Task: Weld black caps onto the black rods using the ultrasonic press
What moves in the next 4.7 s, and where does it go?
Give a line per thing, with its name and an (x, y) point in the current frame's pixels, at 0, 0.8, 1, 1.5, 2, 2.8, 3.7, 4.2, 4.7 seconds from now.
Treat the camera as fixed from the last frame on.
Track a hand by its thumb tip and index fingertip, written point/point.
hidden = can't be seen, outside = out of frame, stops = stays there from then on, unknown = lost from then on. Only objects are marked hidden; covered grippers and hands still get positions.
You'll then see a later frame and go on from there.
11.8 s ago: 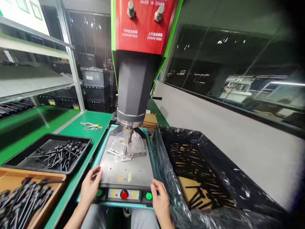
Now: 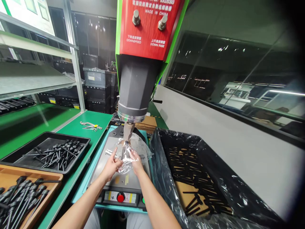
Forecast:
clear plastic film: (132, 156) (130, 153) (130, 153) (130, 153) (130, 153) (130, 153) (125, 153) (123, 157) (127, 153)
left hand: (125, 160)/(119, 149) (94, 183)/(87, 176) (94, 191)/(89, 181) (95, 191)/(90, 181) (96, 191)/(90, 181) (95, 190)/(90, 181) (112, 147)/(111, 149) (124, 160)/(123, 157) (124, 150)/(123, 146)
right hand: (129, 152)/(129, 148) (148, 193)/(153, 183) (147, 197)/(153, 185) (148, 198)/(154, 186) (148, 198)/(154, 186) (149, 198)/(154, 186) (139, 163)/(139, 163) (130, 170)/(129, 162) (125, 143)/(125, 141)

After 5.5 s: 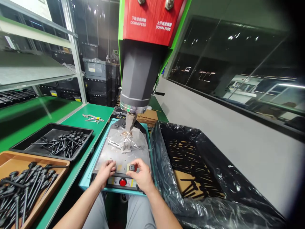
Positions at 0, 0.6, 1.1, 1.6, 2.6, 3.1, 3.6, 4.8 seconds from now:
black rod: (132, 169) (114, 174) (102, 177) (53, 184) hidden hidden hidden hidden
black cap: (132, 167) (114, 173) (103, 174) (44, 171) hidden hidden hidden hidden
left hand: (117, 160)/(116, 161) (116, 177)/(120, 176) (104, 179)/(103, 178) (59, 186)/(60, 182) unknown
right hand: (126, 172)/(131, 166) (108, 178)/(114, 172) (100, 183)/(103, 170) (109, 181)/(110, 169) unknown

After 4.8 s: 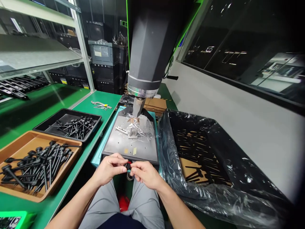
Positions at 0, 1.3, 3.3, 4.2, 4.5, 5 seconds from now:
black rod: (129, 170) (140, 169) (132, 128) stops
black cap: (128, 166) (137, 154) (135, 120) stops
left hand: (127, 170)/(129, 162) (129, 137)/(127, 136) (135, 142)/(129, 134) (130, 141)/(124, 134) (126, 145)/(122, 141) (108, 158)/(104, 151)
right hand: (132, 167)/(130, 172) (137, 153)/(136, 153) unknown

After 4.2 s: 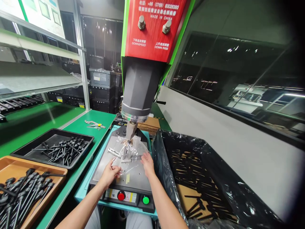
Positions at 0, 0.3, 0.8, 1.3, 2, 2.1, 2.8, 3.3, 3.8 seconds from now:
clear plastic film: (131, 156) (132, 149) (132, 149) (132, 149) (132, 149) (132, 149) (130, 156) (127, 151) (130, 149)
black rod: (125, 151) (125, 151) (125, 151) (125, 151) (125, 151) (125, 151) (125, 151) (129, 149) (131, 183)
black cap: (128, 142) (128, 142) (128, 142) hidden hidden hidden hidden (131, 141) (132, 180)
left hand: (122, 166)/(117, 158) (119, 172)/(114, 166) (96, 190)/(92, 179) (97, 190)/(92, 180) (105, 174)/(102, 169) (114, 170)/(110, 166) (123, 161)/(121, 156) (120, 154)/(117, 146) (122, 165)/(119, 163)
right hand: (142, 155)/(144, 151) (145, 161)/(145, 160) (148, 199)/(151, 184) (149, 202)/(152, 185) (152, 189)/(151, 185) (145, 184)/(144, 182) (133, 154)/(133, 146) (128, 141)/(129, 140) (127, 185)/(132, 180)

